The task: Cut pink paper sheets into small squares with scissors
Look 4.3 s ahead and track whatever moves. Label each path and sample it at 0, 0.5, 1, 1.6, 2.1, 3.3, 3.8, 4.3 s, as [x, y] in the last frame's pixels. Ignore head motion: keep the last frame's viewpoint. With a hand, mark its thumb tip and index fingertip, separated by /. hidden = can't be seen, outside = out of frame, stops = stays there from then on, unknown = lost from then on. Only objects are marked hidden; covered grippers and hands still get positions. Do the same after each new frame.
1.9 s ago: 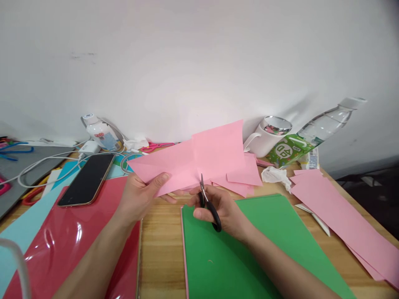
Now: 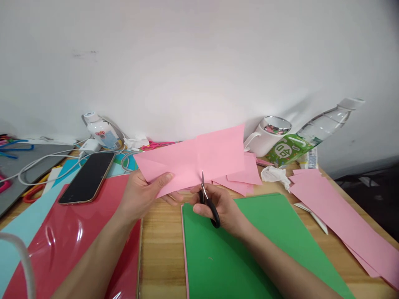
pink paper sheet: [193, 161] [193, 160] [192, 160] [194, 161] [187, 164] stops

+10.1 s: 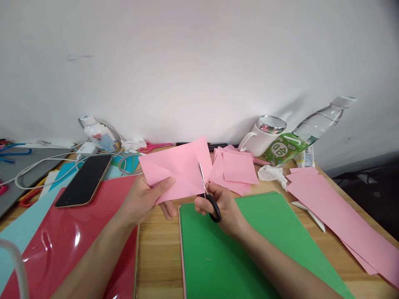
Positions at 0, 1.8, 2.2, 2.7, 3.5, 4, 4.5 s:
black-handled scissors: [207, 194] [216, 177] [214, 179] [255, 161] [215, 180] stops
pink paper sheet: [178, 170] hidden [174, 168] [234, 156] [242, 164] stops
pink paper sheet: hidden hidden hidden [179, 167] [185, 173] [185, 180] [188, 181]
right hand: [193, 201]/[200, 202] [206, 180]/[204, 173] [199, 186]/[202, 171] [247, 164]/[251, 154] [201, 185]/[203, 175] stops

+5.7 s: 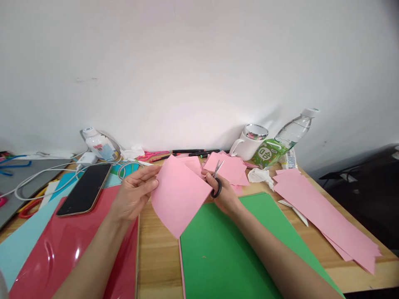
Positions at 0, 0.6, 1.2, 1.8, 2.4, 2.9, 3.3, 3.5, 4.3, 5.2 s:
black-handled scissors: [216, 176] [209, 186] [202, 197] [226, 176] [220, 175] [231, 167] [234, 167] [226, 169] [203, 193] [200, 198]
pink paper sheet: [179, 194] [187, 205] [181, 211] [189, 177] [183, 179] [185, 179] [188, 174] [186, 171] [164, 149] [186, 163]
left hand: [161, 181]/[159, 168] [170, 189]/[171, 173] [169, 189]/[170, 173] [155, 168]/[172, 169] [171, 179]/[171, 178] unknown
right hand: [207, 174]/[201, 174] [200, 188]/[195, 188] [194, 204]/[192, 199] [213, 175]/[218, 171] [207, 179]/[210, 168] [216, 174]/[221, 162] [217, 171]/[222, 161] [212, 177]/[217, 167] [196, 207]/[195, 192] [189, 208]/[188, 197]

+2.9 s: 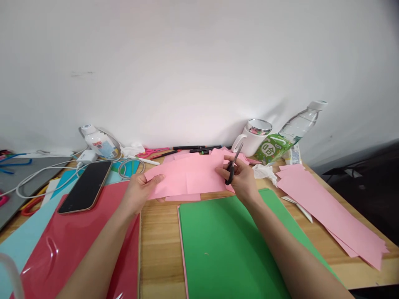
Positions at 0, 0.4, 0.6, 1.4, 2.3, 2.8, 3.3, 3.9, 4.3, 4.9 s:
black-handled scissors: [233, 164] [236, 163] [228, 166] [204, 190] [201, 196] stops
pink paper sheet: [186, 176] [188, 171] [187, 168] [164, 145] [186, 159] stops
right hand: [218, 171]/[223, 158] [219, 168]/[224, 157] [213, 173]/[218, 163] [197, 205]/[196, 189] [190, 206]/[189, 194] stops

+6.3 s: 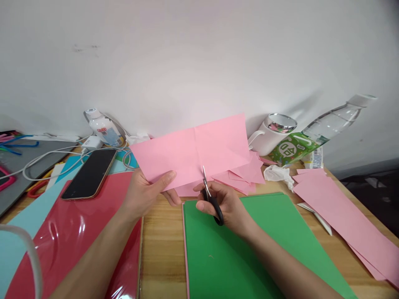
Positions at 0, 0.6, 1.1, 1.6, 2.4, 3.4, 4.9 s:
pink paper sheet: [196, 153] [198, 155] [198, 156] [197, 155] [202, 159] [200, 160] [205, 163]
left hand: [176, 175]/[178, 179] [178, 177]/[180, 185] [178, 177]/[180, 185] [178, 177]/[180, 182] [183, 180]/[183, 184] [182, 179]/[182, 183] [186, 185]/[184, 188]
right hand: [195, 205]/[196, 194] [196, 205]/[196, 191] [195, 204]/[197, 193] [195, 203]/[197, 195] [196, 206]/[204, 198] [196, 201]/[202, 196] [197, 203]/[206, 199]

